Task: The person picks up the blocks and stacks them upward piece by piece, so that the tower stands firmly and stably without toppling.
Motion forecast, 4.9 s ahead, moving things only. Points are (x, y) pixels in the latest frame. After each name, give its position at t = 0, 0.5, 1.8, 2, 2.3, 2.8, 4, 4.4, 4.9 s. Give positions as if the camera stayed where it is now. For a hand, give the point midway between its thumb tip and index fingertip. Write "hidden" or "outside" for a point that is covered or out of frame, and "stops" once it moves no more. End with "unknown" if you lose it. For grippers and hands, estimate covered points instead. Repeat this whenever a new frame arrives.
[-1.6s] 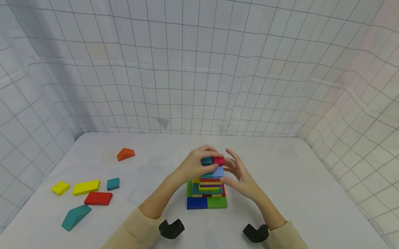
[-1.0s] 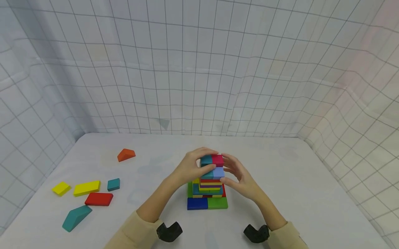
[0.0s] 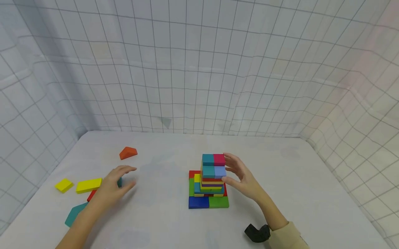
teal square block: (120, 183) (115, 182) (209, 170) stops
yellow square block: (64, 185) (64, 185) (64, 185) (64, 185) (64, 185) (64, 185) (64, 185) (70, 177) (150, 156)
left hand: (131, 176) (114, 183) (205, 174) (207, 173) (206, 172) (189, 165) (62, 185) (70, 176) (145, 159)

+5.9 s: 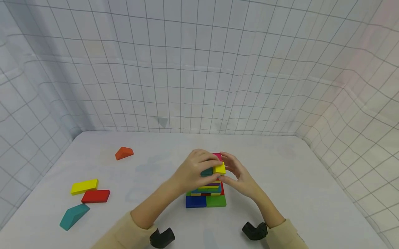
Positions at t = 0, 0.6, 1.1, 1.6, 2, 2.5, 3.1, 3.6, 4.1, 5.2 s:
long yellow block: (84, 187) (84, 187) (84, 187) (84, 187) (84, 187) (84, 187) (84, 186) (117, 160) (187, 150) (211, 155)
left hand: (214, 171) (213, 171) (205, 165) (201, 165) (182, 163) (93, 172) (75, 187) (106, 162) (175, 151) (200, 155)

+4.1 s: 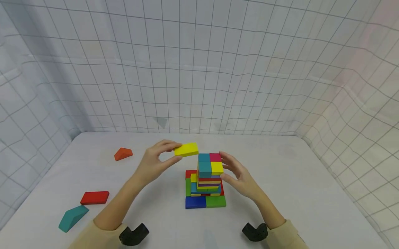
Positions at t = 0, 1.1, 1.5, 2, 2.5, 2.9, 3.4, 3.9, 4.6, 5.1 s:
long yellow block: (186, 150) (211, 155) stops
long red block: (95, 198) (95, 198) (95, 198) (95, 198) (95, 198) (105, 187) (174, 165) (207, 168) (212, 165) (211, 165)
left hand: (174, 152) (199, 155) (174, 155) (98, 183) (86, 197) (95, 187) (162, 167) (196, 169) (201, 168) (200, 166)

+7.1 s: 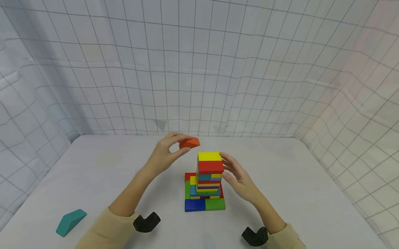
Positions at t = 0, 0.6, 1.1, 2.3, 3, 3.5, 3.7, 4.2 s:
orange triangular block: (190, 143) (209, 153) stops
teal triangular block: (70, 222) (70, 222) (70, 222) (71, 219) (136, 173) (198, 166) (206, 166) (211, 166)
left hand: (183, 144) (205, 154) (204, 153) (72, 218) (128, 176) (191, 169) (200, 169) (208, 166)

